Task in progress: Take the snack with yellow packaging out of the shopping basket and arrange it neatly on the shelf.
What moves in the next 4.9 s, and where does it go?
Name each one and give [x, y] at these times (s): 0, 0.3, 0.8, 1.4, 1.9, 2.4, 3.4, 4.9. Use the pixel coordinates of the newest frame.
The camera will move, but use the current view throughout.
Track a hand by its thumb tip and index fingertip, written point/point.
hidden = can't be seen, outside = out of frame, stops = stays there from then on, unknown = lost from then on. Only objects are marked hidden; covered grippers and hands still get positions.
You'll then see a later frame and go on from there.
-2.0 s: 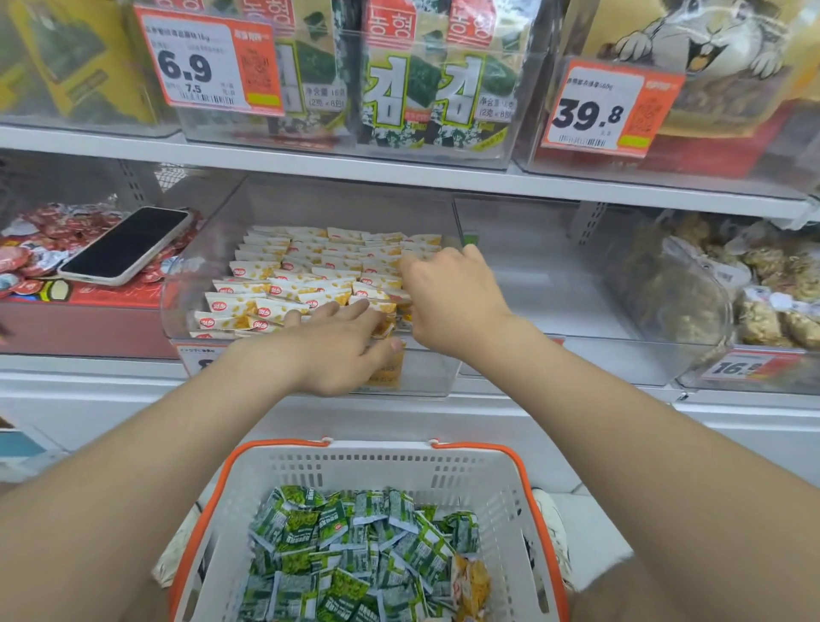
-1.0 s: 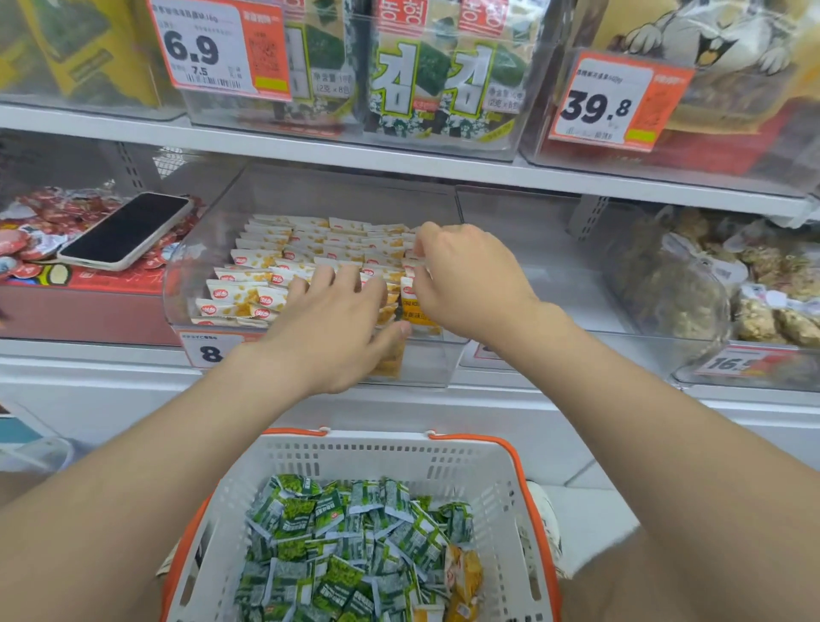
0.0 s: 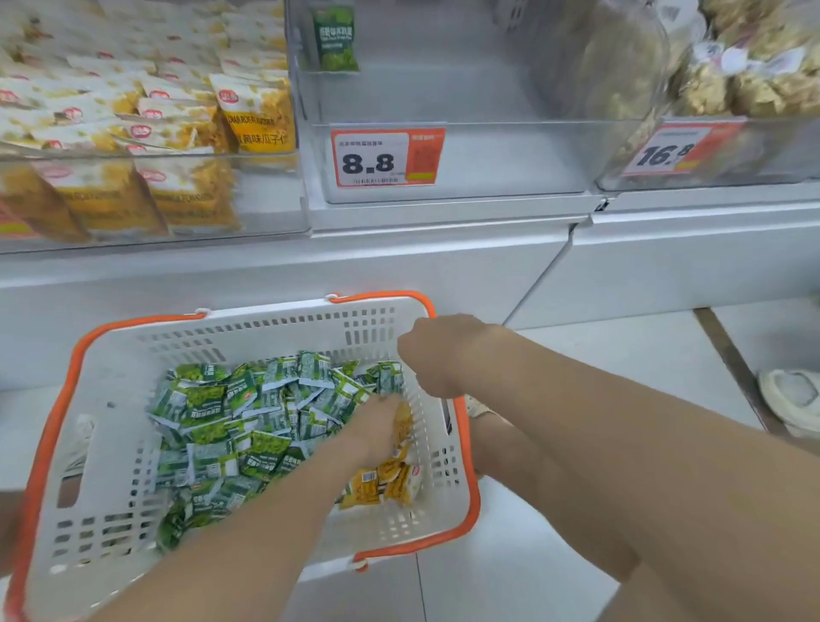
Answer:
yellow and white snack packet: [401, 421] [399, 431] [331, 316] [213, 119] [200, 9] [220, 130] [240, 122] [240, 122]
yellow and white snack packet: [363, 486] [363, 486] [363, 486] [363, 486] [363, 486] [363, 486] [363, 486] [241, 264]
left hand: [381, 432]/[399, 403] [390, 422]/[395, 426] [338, 303]/[319, 309] [229, 171]/[205, 169] [135, 101]/[130, 44] [171, 174]/[189, 140] [330, 458]/[304, 471] [226, 239]/[251, 272]
right hand: [434, 359]/[435, 359] [417, 353]/[416, 353] [325, 355]/[355, 300] [188, 124]/[214, 107] [202, 4]/outside [241, 91]/[209, 84] [397, 435]/[399, 443] [219, 283]/[235, 245]

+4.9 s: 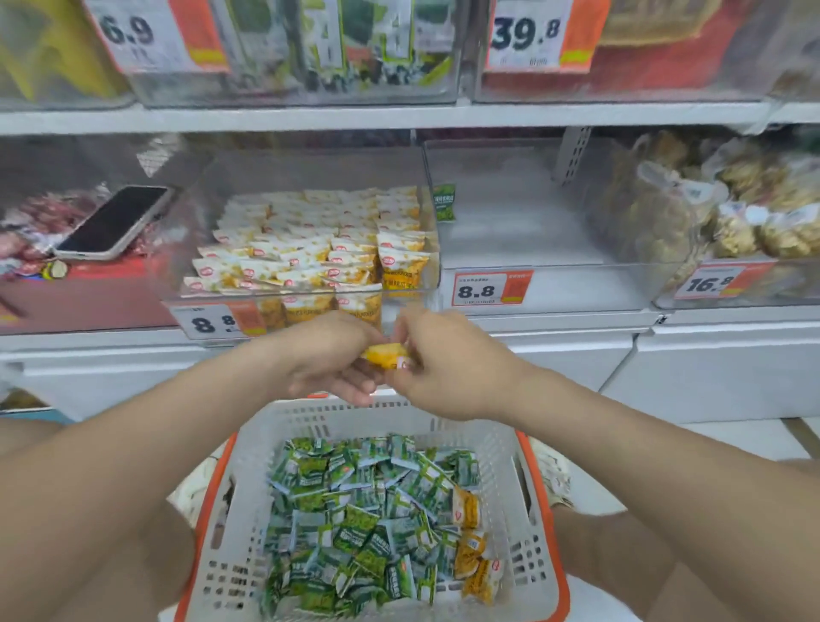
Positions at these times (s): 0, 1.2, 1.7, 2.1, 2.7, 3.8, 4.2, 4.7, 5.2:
yellow and white snack packet: [387, 355] [388, 269] [392, 283] [397, 280] [397, 280] [397, 280] [397, 280] hidden hidden
yellow and white snack packet: [466, 508] [466, 508] [466, 508] [466, 508] [466, 508] [397, 414] [386, 346] [388, 251] [400, 300]
left hand: [385, 339]/[399, 362] [330, 289]/[355, 277] [360, 288]/[348, 263] [405, 426]/[396, 426] [452, 522]/[447, 536] [389, 386]/[381, 394] [376, 380]/[386, 333] [334, 273]/[354, 278] [341, 294]/[355, 298]
right hand: [391, 369]/[401, 345] [399, 253]/[402, 254] [405, 239]/[389, 235] [457, 418]/[461, 416] [524, 472]/[520, 479] [406, 432]/[427, 404] [381, 338]/[389, 342] [386, 229]/[394, 225] [403, 262]/[399, 265]

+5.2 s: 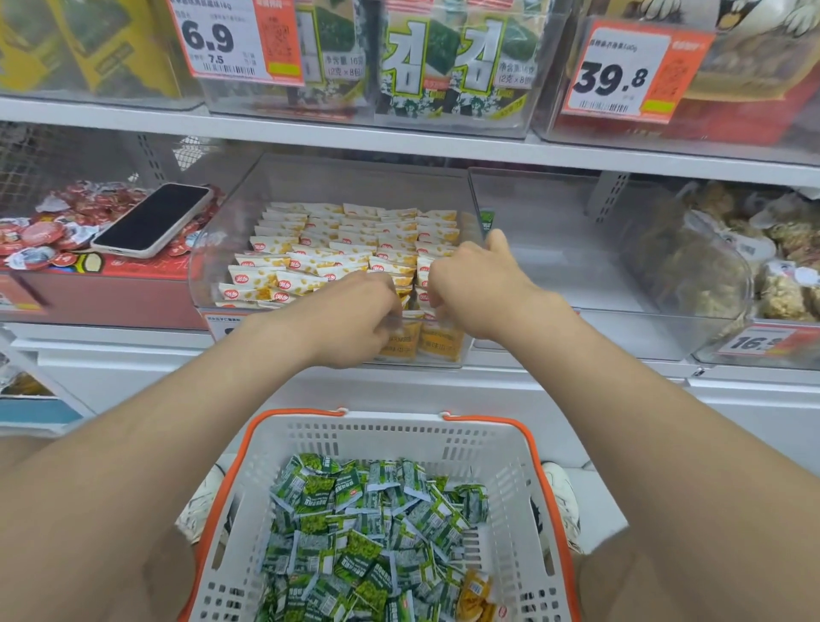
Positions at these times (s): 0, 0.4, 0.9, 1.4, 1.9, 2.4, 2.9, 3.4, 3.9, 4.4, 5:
yellow and white snack packet: [473, 594] [473, 594] [473, 594] [481, 610] [467, 504] [441, 336] [436, 312] [441, 302] [432, 313] [432, 311] [443, 307]
left hand: [384, 323]/[396, 328] [420, 367]/[418, 356] [453, 584]/[436, 590] [477, 590]/[478, 586] [459, 470]/[457, 482] [421, 316]/[434, 346] [429, 339]/[418, 307] [392, 308]/[394, 308] [358, 315]/[374, 312] [397, 293]/[407, 303] [429, 495]/[422, 502]
right hand: [450, 296]/[446, 299] [470, 381]/[477, 389] [539, 568]/[534, 573] [534, 528]/[530, 532] [510, 470]/[483, 461] [441, 345]/[452, 349] [443, 312]/[436, 303] [449, 295]/[462, 294] [435, 322]/[449, 310] [457, 306]/[449, 319] [487, 531]/[490, 541]

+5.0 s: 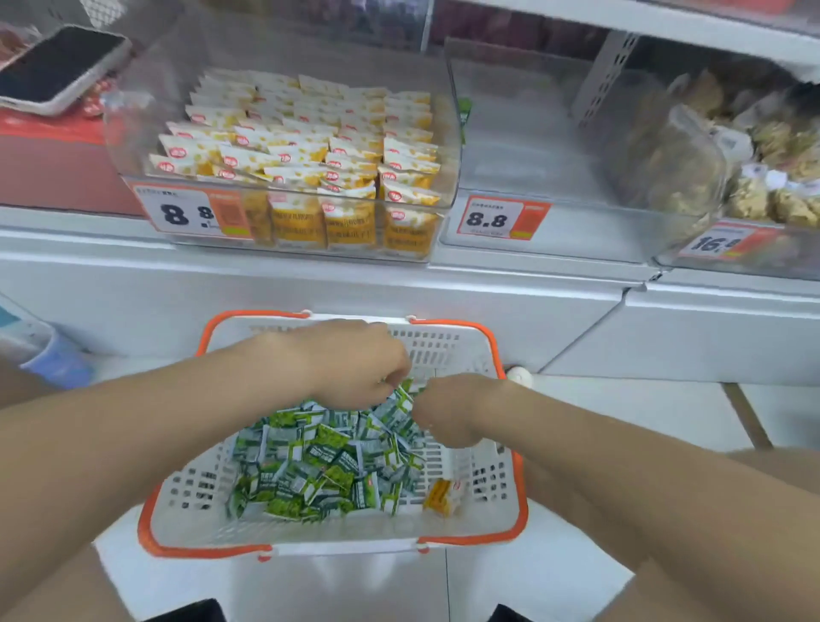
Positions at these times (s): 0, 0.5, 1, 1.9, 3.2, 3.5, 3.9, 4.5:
yellow and white snack packet: [445, 496] [420, 467] [392, 435] [341, 138] [367, 173] [364, 182] [349, 178] [353, 181]

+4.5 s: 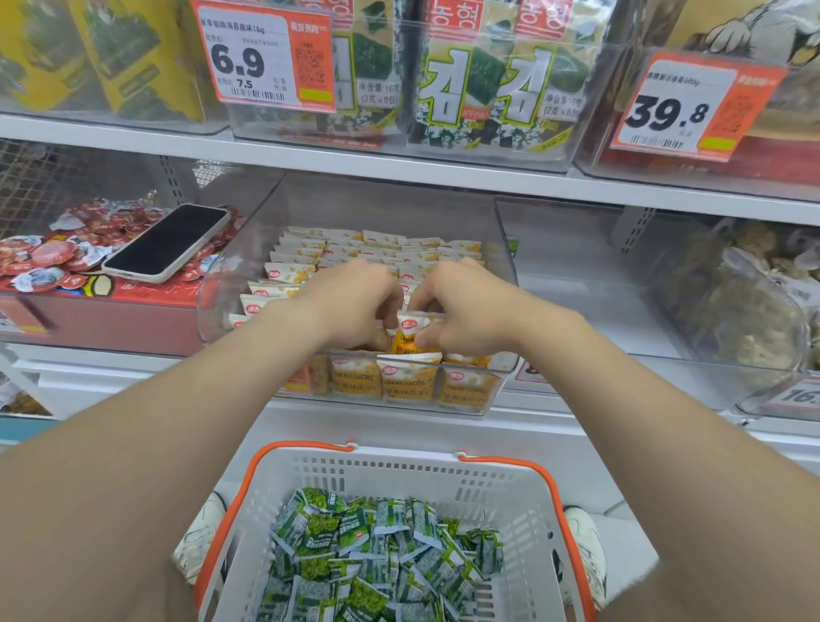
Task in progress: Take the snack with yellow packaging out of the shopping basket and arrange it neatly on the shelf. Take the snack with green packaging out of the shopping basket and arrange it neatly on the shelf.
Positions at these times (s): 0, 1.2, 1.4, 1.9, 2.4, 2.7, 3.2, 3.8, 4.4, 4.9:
yellow and white snack packet: [414, 333] [358, 334] [356, 339] [353, 339] [374, 340] [372, 339] hidden hidden [362, 330] [362, 330]
left hand: [386, 342]/[383, 324] [330, 337]/[333, 324] [331, 316]/[329, 320] [337, 313]/[326, 308] [360, 347]/[362, 333] [354, 348]/[360, 340] [373, 378]/[366, 348] [394, 367]/[386, 350] [446, 512]/[424, 511] [370, 535]/[392, 502]
right hand: [412, 341]/[409, 328] [353, 339]/[345, 328] [356, 346]/[375, 332] [355, 347]/[359, 336] [392, 354]/[391, 333] [410, 364]/[408, 355] [413, 367]/[422, 333] [447, 356]/[452, 349] [515, 527]/[520, 533] [545, 543]/[534, 550]

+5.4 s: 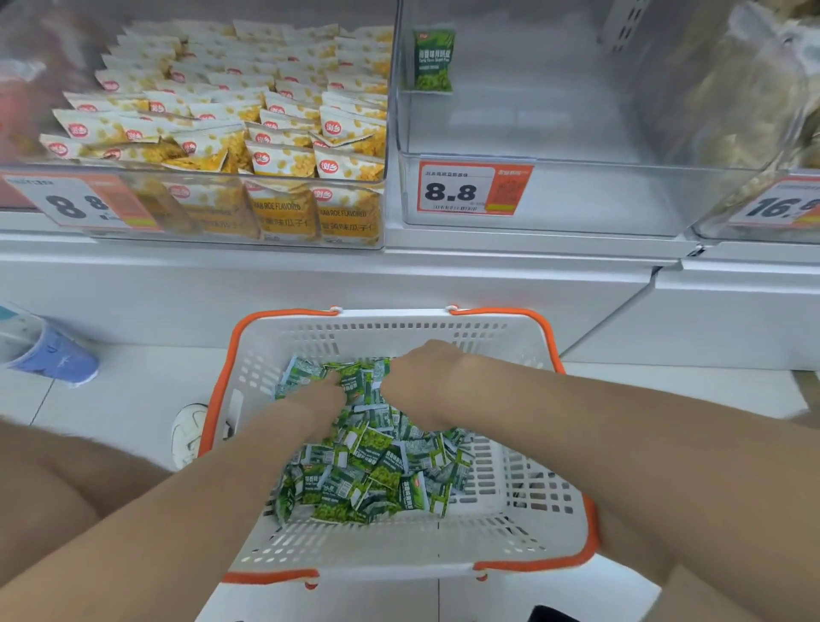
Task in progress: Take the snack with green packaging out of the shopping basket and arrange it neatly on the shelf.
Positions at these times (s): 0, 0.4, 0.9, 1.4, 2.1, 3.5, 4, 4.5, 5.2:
green snack packet: hidden [355, 419] [433, 323] [502, 104] [478, 97] [430, 89] stops
clear plastic bin with 8.8 price tag: [577, 113] [577, 113] [577, 113] [577, 113] [585, 100] [589, 135] [581, 136] stops
left hand: [326, 427]/[334, 407] [355, 433]/[348, 416] [445, 314]/[439, 315] [416, 97]/[425, 94] [436, 150]/[439, 158] [393, 133]/[382, 119] [436, 124]/[405, 85] [372, 425]/[365, 430] [380, 450]/[384, 440]
right hand: [423, 389]/[422, 400] [439, 395]/[438, 402] [426, 345]/[462, 317] [491, 113]/[524, 120] [470, 114]/[507, 100] [445, 118]/[454, 118] [481, 86]/[461, 109] [473, 411]/[474, 421] [442, 403]/[446, 408]

